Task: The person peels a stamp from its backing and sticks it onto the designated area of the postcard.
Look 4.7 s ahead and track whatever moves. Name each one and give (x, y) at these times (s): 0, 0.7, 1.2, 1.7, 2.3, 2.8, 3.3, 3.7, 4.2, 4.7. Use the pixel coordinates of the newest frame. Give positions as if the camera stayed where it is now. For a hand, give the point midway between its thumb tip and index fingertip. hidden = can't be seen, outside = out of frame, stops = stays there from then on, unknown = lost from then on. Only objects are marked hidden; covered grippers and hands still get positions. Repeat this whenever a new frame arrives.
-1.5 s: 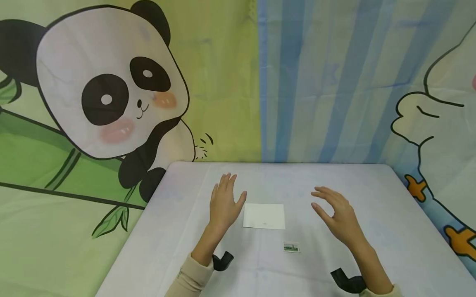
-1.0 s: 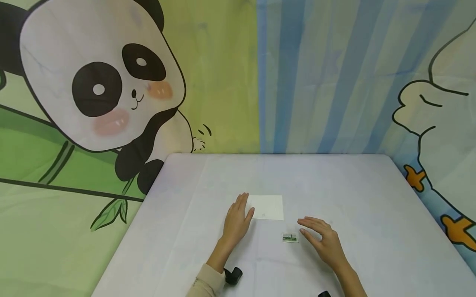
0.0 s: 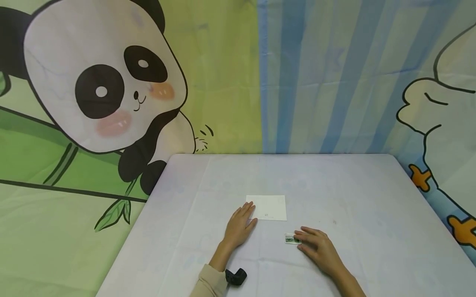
small green and white postage stamp: (293, 239) (293, 241) (292, 241) (292, 240) (292, 234) (294, 231) (296, 229) (291, 226) (287, 223) (286, 224)
right hand: (295, 244) (295, 244) (295, 244) (295, 242) (298, 236) (299, 232) (302, 230) (297, 226) (292, 223) (291, 224)

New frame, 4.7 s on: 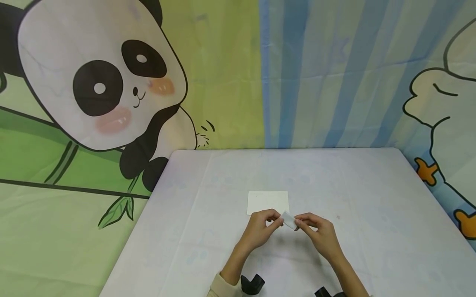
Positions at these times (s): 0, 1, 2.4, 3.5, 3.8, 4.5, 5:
right hand: (294, 221) (297, 221) (281, 223) (287, 223) (287, 224) (289, 223) (296, 217)

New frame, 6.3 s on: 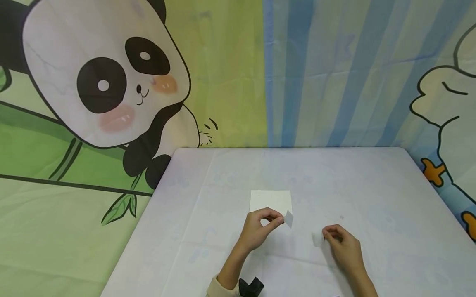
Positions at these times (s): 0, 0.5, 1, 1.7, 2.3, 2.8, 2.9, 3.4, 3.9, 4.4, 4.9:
small green and white postage stamp: (289, 219) (287, 217) (286, 218) (291, 217) (291, 216) (288, 215) (287, 215) (286, 214) (288, 212) (287, 214) (289, 204)
left hand: (282, 221) (280, 220) (280, 221) (283, 219) (282, 217) (277, 214) (277, 214) (277, 209) (280, 213) (279, 216) (280, 203)
right hand: (324, 231) (323, 236) (326, 232) (309, 216) (297, 213) (297, 219) (295, 219) (293, 219) (295, 215) (294, 216) (294, 205)

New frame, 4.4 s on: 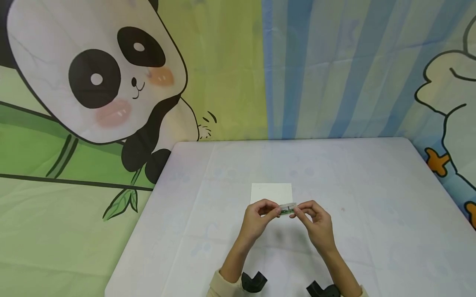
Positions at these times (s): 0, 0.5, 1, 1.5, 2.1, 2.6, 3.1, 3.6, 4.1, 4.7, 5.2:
small green and white postage stamp: (288, 209) (289, 198) (283, 180) (280, 184) (282, 187) stops
left hand: (280, 211) (280, 198) (273, 177) (272, 185) stops
right hand: (295, 210) (295, 199) (288, 181) (286, 186) stops

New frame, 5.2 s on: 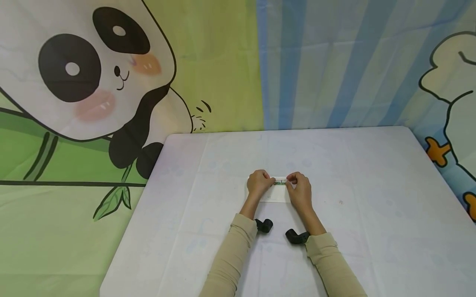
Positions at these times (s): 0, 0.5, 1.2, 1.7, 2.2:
left hand: (270, 182) (267, 179) (245, 178) unknown
right hand: (286, 181) (287, 181) (273, 181) (267, 184) (267, 186)

